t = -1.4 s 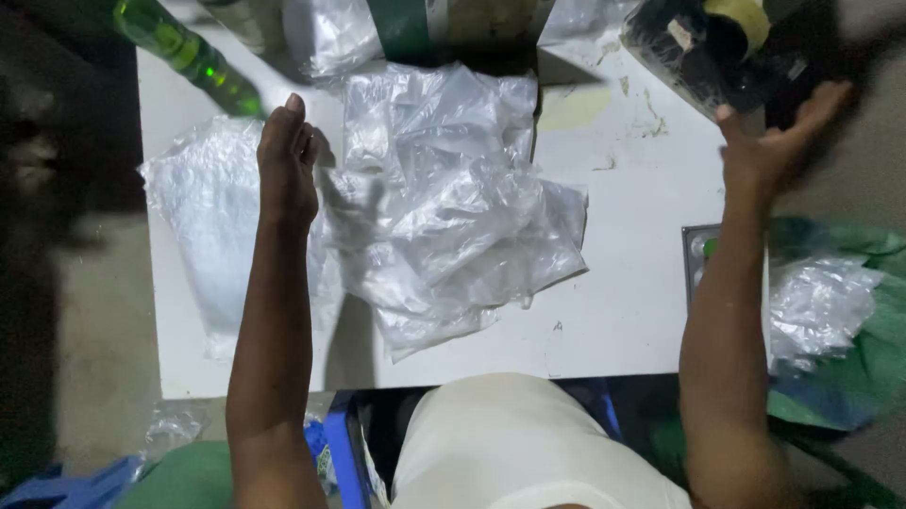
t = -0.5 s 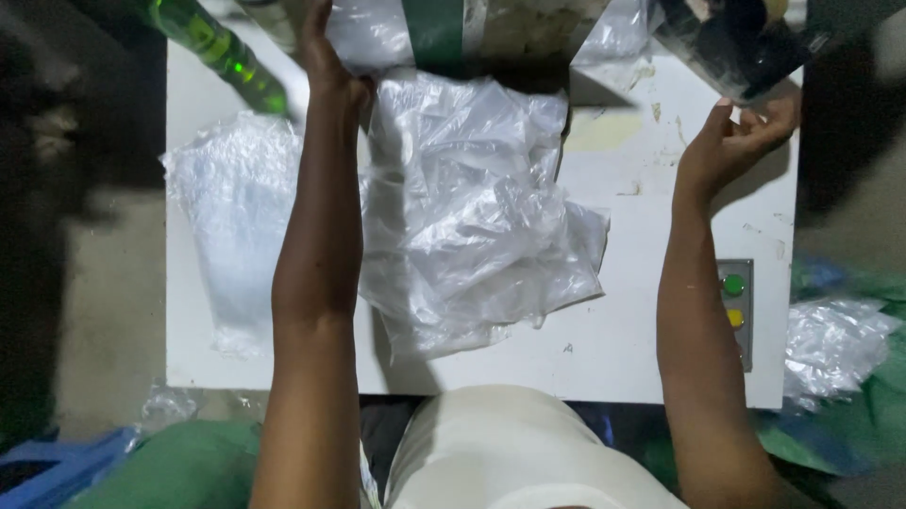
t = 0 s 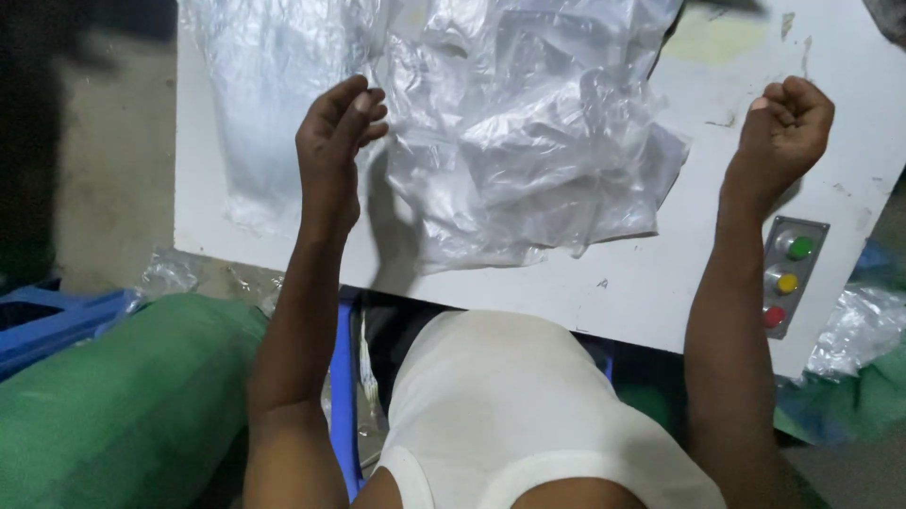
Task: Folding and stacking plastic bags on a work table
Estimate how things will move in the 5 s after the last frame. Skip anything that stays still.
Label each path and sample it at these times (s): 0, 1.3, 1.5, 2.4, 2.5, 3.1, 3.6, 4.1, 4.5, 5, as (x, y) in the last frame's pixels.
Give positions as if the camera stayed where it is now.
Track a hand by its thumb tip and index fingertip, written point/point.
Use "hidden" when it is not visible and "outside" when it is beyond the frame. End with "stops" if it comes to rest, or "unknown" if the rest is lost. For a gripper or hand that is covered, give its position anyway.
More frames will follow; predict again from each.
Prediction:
bundle of clear plastic bags: hidden outside outside (561, 215) (593, 209) (543, 349) (526, 382) (597, 257) (550, 309) (592, 307)
flat stack of clear plastic bags: hidden outside outside (741, 166) stops
left hand: (365, 102)/(360, 80) outside outside (557, 136)/(569, 145) (557, 247)/(547, 173) (505, 334)/(511, 304) (537, 374)/(584, 337) (523, 302)/(526, 263) (485, 263)/(488, 232) (275, 191)/(274, 185)
right hand: (763, 104)/(788, 87) outside outside (596, 249)/(562, 207) (608, 276)/(583, 236) (600, 469)/(522, 330) (572, 426)/(495, 343) (614, 303)/(596, 271) (572, 328)/(545, 287) (631, 317)/(590, 285)

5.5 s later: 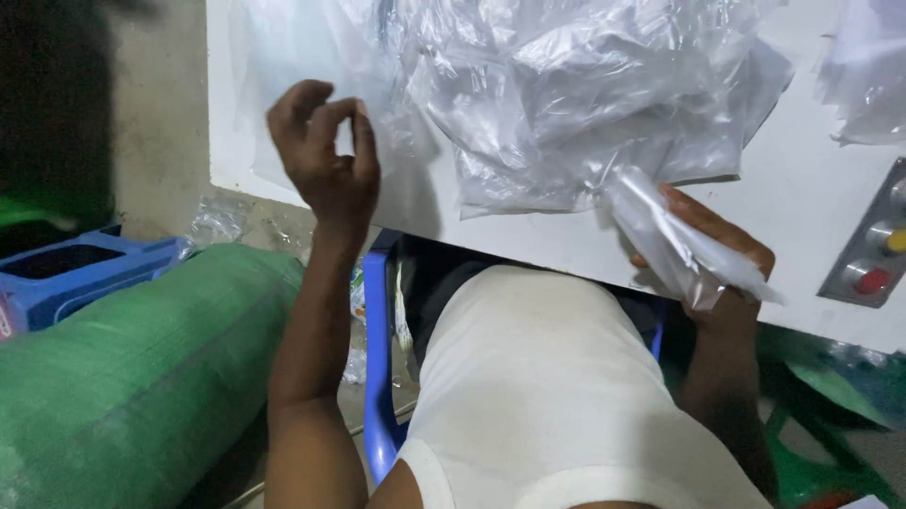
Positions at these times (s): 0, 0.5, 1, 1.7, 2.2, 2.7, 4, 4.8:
bundle of clear plastic bags: (677, 240) (687, 205) (645, 174) (596, 223) (595, 226) (746, 218) (670, 227) (688, 180)
single thin clear plastic bag: (340, 120) (540, 157) (550, 218) (525, 230) (520, 228) (442, 162) (585, 173) (637, 106)
left hand: (355, 104)/(352, 105) (503, 90)/(543, 123) (493, 227)/(500, 227) (507, 244)/(473, 213) (479, 234)/(484, 230) (432, 159)/(414, 156) (559, 178)/(536, 187) (585, 186)/(586, 186)
right hand: (678, 260)/(676, 206) (664, 210)/(668, 180) (629, 164)/(627, 140) (586, 220)/(567, 202) (589, 227)/(568, 206) (712, 198)/(712, 186) (609, 209)/(574, 210) (665, 170)/(688, 142)

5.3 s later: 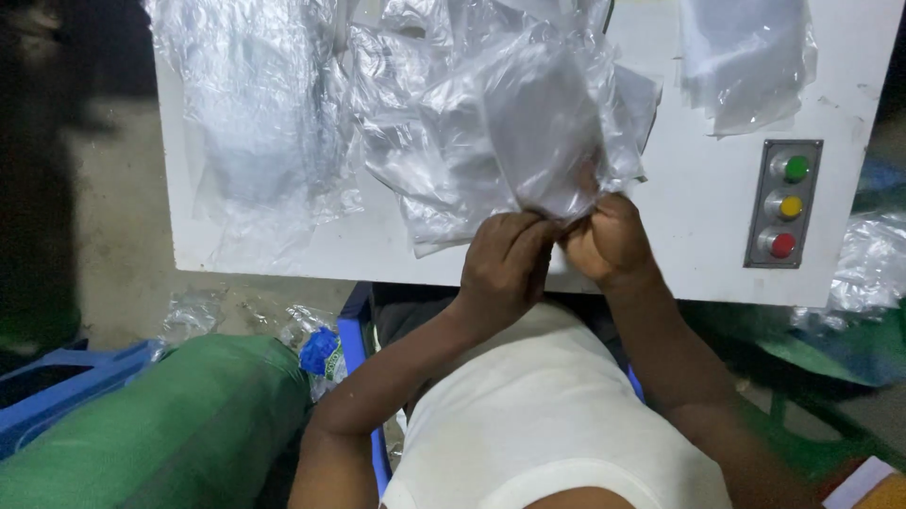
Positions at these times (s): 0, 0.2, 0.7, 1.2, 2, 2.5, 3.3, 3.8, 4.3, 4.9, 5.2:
bundle of clear plastic bags: (541, 134) (515, 142) (460, 163) (422, 116) stops
flat stack of clear plastic bags: (746, 59) (746, 59) (746, 59) (727, 13) (790, 142) (683, 200) (657, 249) (602, 247) (590, 239) (620, 247) (562, 286)
single thin clear plastic bag: (541, 134) (515, 142) (464, 160) (452, 106) hidden hidden hidden hidden hidden hidden hidden
single thin clear plastic bag: hidden hidden hidden hidden hidden hidden hidden (249, 245) (256, 255) (373, 255) (541, 231)
left hand: (551, 232)/(556, 225) (551, 222)/(563, 220) (448, 149)/(442, 148) (437, 179)/(403, 144) (722, 208)/(724, 186) (651, 225)/(629, 231) (628, 240)/(611, 223) (252, 266)/(223, 276) (254, 282)/(257, 284) (387, 261)/(376, 248) (545, 250)/(533, 243)
right hand: (574, 176)/(548, 164) (547, 187)/(524, 189) (523, 207)/(520, 198) outside (760, 188)/(731, 181) (713, 244)/(709, 234) (628, 265)/(674, 219) (596, 268)/(610, 239) (579, 261)/(598, 239) (612, 264)/(604, 224) (570, 306)/(568, 272)

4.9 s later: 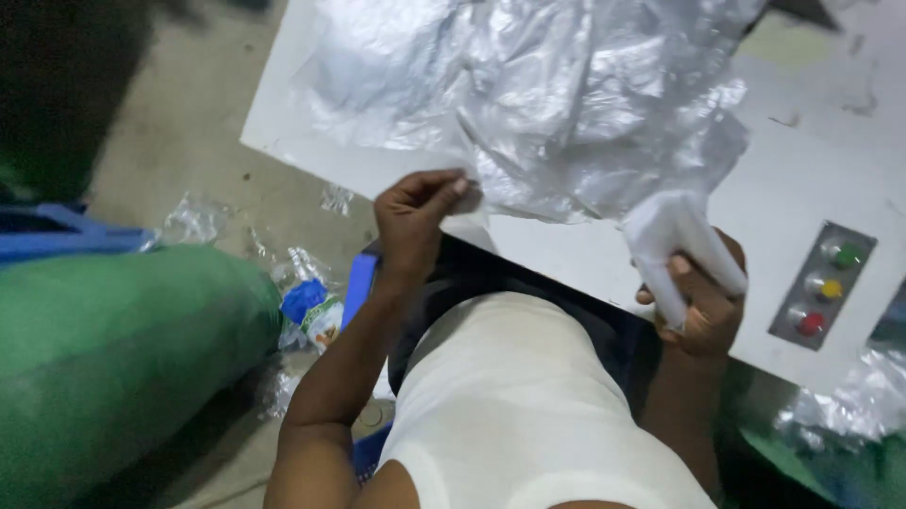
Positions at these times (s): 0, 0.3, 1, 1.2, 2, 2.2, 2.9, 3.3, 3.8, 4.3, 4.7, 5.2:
flat stack of clear plastic bags: (679, 252) (621, 273) (630, 266) (619, 278) (660, 247) (604, 257) (680, 246) (702, 238) (709, 227) (719, 233) (749, 241) (726, 243)
single thin clear plastic bag: (453, 177) (609, 215) (624, 209) (629, 221) (580, 227) (589, 220) (677, 200) (688, 212) (710, 208) (719, 233) (749, 241) (726, 243)
left hand: (464, 186)/(457, 171) (600, 240)/(589, 232) (606, 234)/(606, 234) (604, 238)/(599, 240) (553, 215)/(546, 206) (590, 227)/(575, 221) (633, 227)/(672, 200) (641, 253)/(637, 246) (714, 284)/(711, 283) (712, 294)/(742, 254) (673, 253)/(698, 222) (703, 272)/(709, 272)
right hand: (676, 256)/(674, 223) (620, 285)/(628, 254) (628, 283)/(643, 255) (618, 290)/(629, 266) (660, 245)/(672, 222) (606, 266)/(616, 241) (669, 240)/(683, 222) (713, 243)/(728, 238) (687, 273)/(672, 271) (739, 250)/(725, 260) (693, 204)/(738, 157) (802, 280)/(846, 251)

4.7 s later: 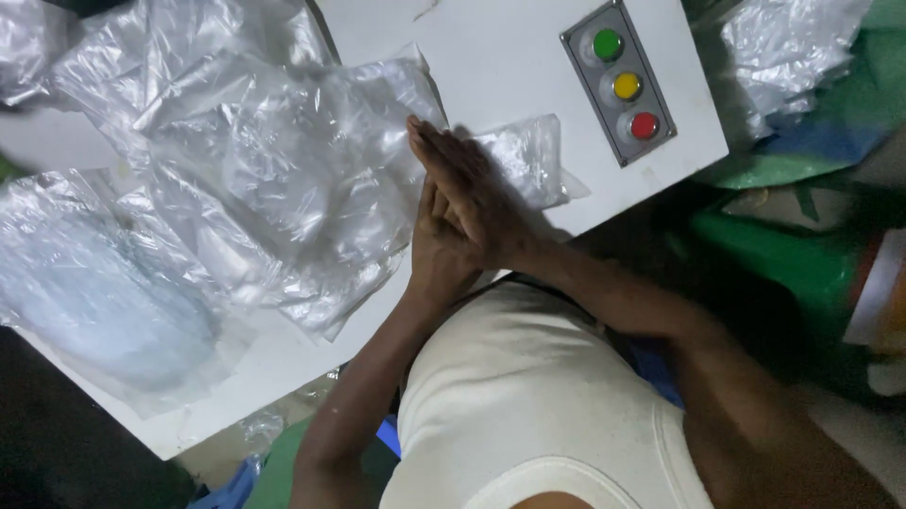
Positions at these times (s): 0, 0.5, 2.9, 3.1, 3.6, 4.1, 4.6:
flat stack of clear plastic bags: (512, 163) (508, 165) (324, 291) (313, 300) (391, 223) (464, 243) hidden
single thin clear plastic bag: (512, 163) (508, 165) (324, 291) (313, 300) (391, 223) (464, 243) hidden
left hand: (484, 215)/(473, 170) (518, 208)/(522, 202) (328, 317)/(324, 321) (317, 320)/(313, 323) (429, 234)/(430, 244) (401, 252)/(409, 241) outside
right hand: (423, 221)/(411, 139) (593, 127)/(593, 76) unknown

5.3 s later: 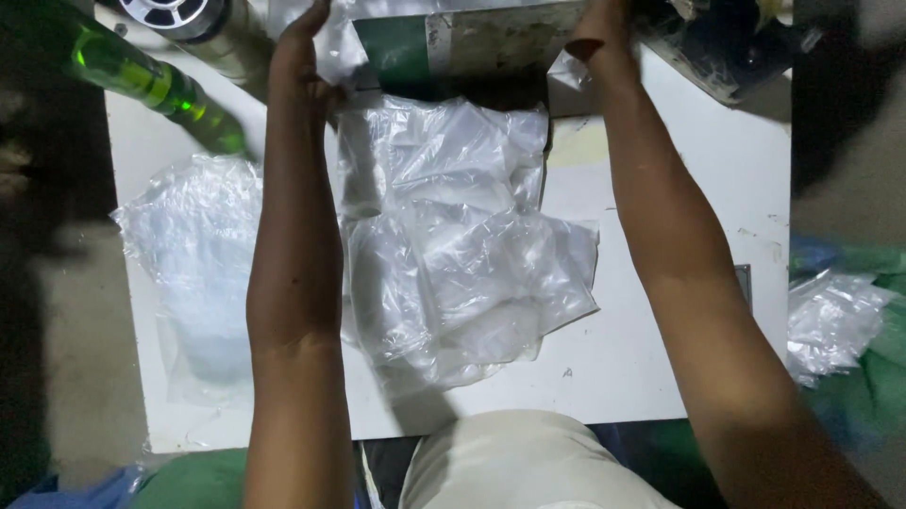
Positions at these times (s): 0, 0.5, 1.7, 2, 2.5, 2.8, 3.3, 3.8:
bundle of clear plastic bags: (337, 49) outside (627, 347) (610, 316) (613, 299) (612, 341) (619, 334) (581, 357)
flat stack of clear plastic bags: (569, 71) (624, 59) (667, 197) stops
single thin clear plastic bag: hidden hidden hidden hidden hidden hidden (242, 305) (228, 325)
left hand: outside (308, 50)/(274, 63) (612, 355)/(610, 350) (596, 341)/(554, 359) (602, 352)/(554, 306) (617, 348)/(600, 332) (272, 339)/(252, 336) (208, 370)/(215, 375)
right hand: outside (656, 71)/(673, 46) (665, 350)/(648, 341) (624, 366)/(670, 354) (621, 330)/(638, 296) (608, 369)/(642, 327) (614, 356)/(620, 321) (579, 364)/(582, 348)

